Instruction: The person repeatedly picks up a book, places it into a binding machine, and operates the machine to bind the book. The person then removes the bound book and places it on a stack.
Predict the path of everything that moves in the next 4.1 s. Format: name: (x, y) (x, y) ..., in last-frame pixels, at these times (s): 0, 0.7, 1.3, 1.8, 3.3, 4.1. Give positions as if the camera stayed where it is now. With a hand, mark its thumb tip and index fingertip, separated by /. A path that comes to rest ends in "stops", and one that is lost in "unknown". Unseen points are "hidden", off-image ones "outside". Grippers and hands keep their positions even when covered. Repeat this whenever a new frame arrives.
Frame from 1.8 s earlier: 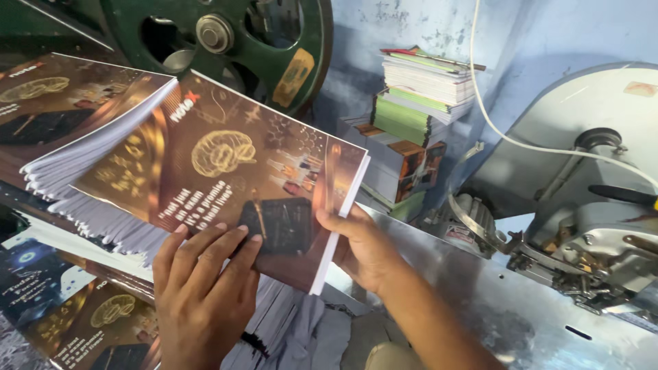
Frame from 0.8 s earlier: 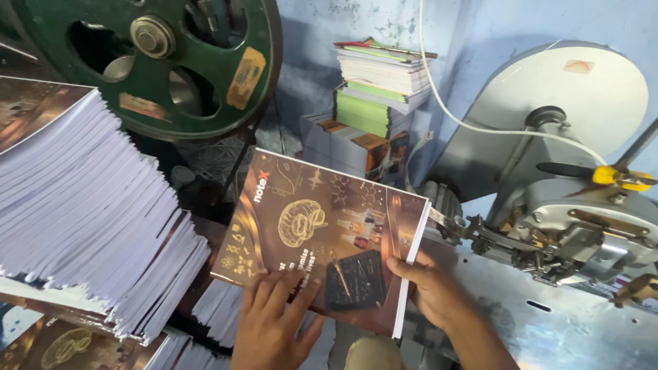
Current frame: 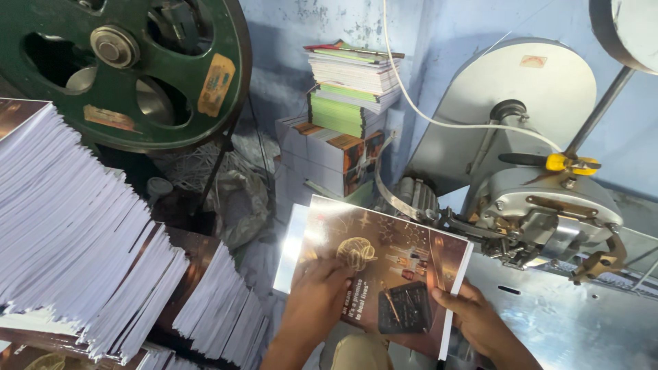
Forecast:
left hand: (347, 285)/(353, 269) (370, 257)/(381, 213) (373, 257)/(384, 225) (371, 247)/(386, 219) (331, 248)/(323, 240) (325, 282)/(328, 270)

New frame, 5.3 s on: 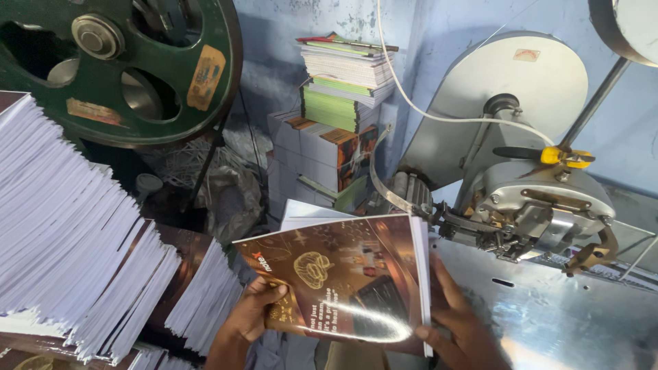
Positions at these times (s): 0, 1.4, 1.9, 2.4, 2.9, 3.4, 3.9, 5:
brown noteX notebook with brain cover: (344, 282) (274, 249) (282, 248) (303, 240) (312, 251) (330, 257) (346, 264) (389, 282)
left hand: (285, 287)/(289, 275) (132, 264)/(204, 263) (195, 258)/(202, 253) (226, 219)/(228, 216) (268, 198)/(265, 194) (287, 202)/(275, 192) (304, 206)/(289, 194) (341, 229)/(336, 212)
right hand: (423, 327)/(413, 299) (350, 317)/(341, 299) (347, 291)/(339, 276) (362, 270)/(355, 260) (375, 246)/(372, 240) (388, 245)/(394, 250) (405, 248)/(416, 271) (451, 262)/(461, 282)

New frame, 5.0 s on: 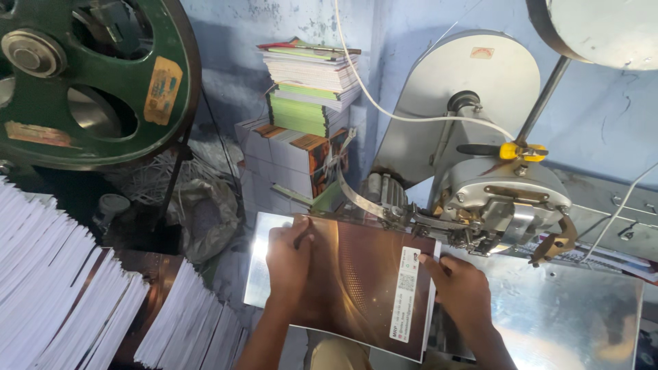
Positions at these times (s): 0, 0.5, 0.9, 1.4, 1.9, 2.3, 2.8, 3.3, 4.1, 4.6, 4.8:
brown noteX notebook with brain cover: (362, 287) (387, 293) (405, 294) (421, 294) (423, 294) (425, 293) (426, 294) (435, 297) (464, 303) (473, 306) (477, 306)
left hand: (310, 237)/(304, 220) (332, 243)/(328, 227) (348, 248)/(344, 231) (366, 250)/(362, 234) (369, 251)/(365, 235) (371, 251)/(366, 234) (372, 251)/(367, 233) (383, 253)/(377, 237) (413, 259)/(408, 241) (422, 263)/(416, 245) (425, 264)/(419, 244)
right hand: (422, 260)/(434, 279) (450, 266)/(463, 290) (469, 269)/(481, 288) (491, 276)/(519, 277) (493, 281)/(506, 253) (495, 278)/(506, 250) (496, 279)/(506, 250) (503, 281)/(510, 247) (480, 278)/(510, 249) (488, 280)/(522, 250) (493, 279)/(527, 250)

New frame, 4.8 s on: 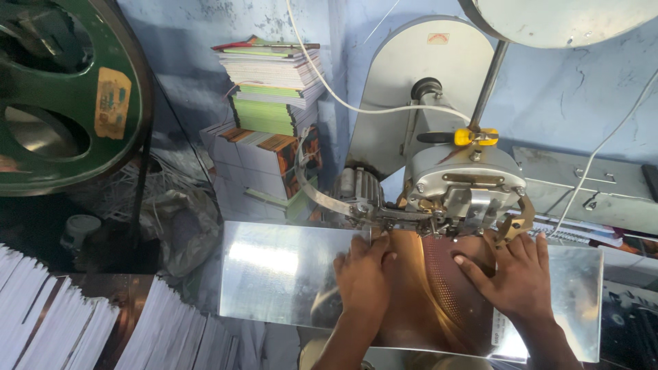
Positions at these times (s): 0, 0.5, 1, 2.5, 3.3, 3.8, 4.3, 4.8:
brown noteX notebook with brain cover: (445, 293) (448, 294) (454, 294) (489, 298) (506, 301) (507, 300) (509, 302) (514, 304)
left hand: (392, 256)/(385, 237) (395, 257)/(389, 236) (400, 256)/(394, 234) (424, 267)/(419, 242) (438, 275)/(431, 248) (438, 272)/(430, 249) (439, 273)/(435, 248) (443, 285)/(441, 253)
right hand: (459, 264)/(489, 232) (462, 264)/(490, 229) (467, 264)/(491, 232) (456, 262)/(478, 235) (472, 264)/(491, 233) (474, 263)/(491, 233) (475, 265)/(496, 247) (500, 276)/(503, 250)

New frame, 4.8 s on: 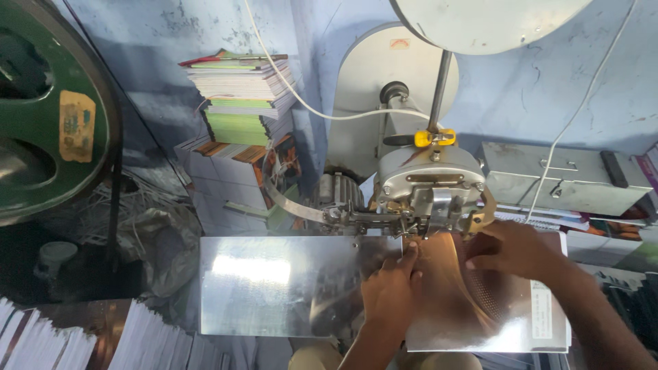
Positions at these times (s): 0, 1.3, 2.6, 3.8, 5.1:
brown noteX notebook with brain cover: (484, 292) (520, 289) outside (601, 259) (576, 263)
left hand: (417, 279)/(413, 249) (448, 297)/(412, 262) (495, 317)/(473, 296) (501, 298)/(485, 278) (512, 258)/(517, 269)
right hand: (470, 266)/(472, 241) (542, 254)/(539, 235) outside (594, 301)/(577, 262) (521, 316)/(545, 279)

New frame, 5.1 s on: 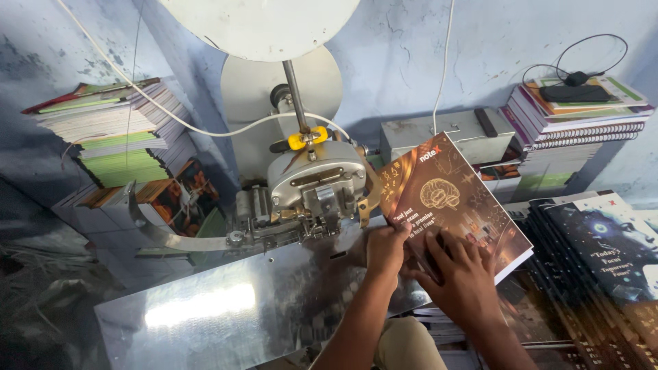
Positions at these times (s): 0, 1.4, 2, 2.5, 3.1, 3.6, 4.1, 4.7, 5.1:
brown noteX notebook with brain cover: (452, 214) (462, 226) (520, 216) (531, 244) (487, 277) (475, 279) hidden hidden hidden
right hand: (421, 275)/(432, 236) (504, 273)/(495, 266) (554, 274)/(550, 270) (561, 296)/(557, 294) (500, 310)/(496, 308) (485, 304)/(486, 302) (453, 297)/(455, 303) (494, 256)/(485, 260) (504, 222)/(499, 217)

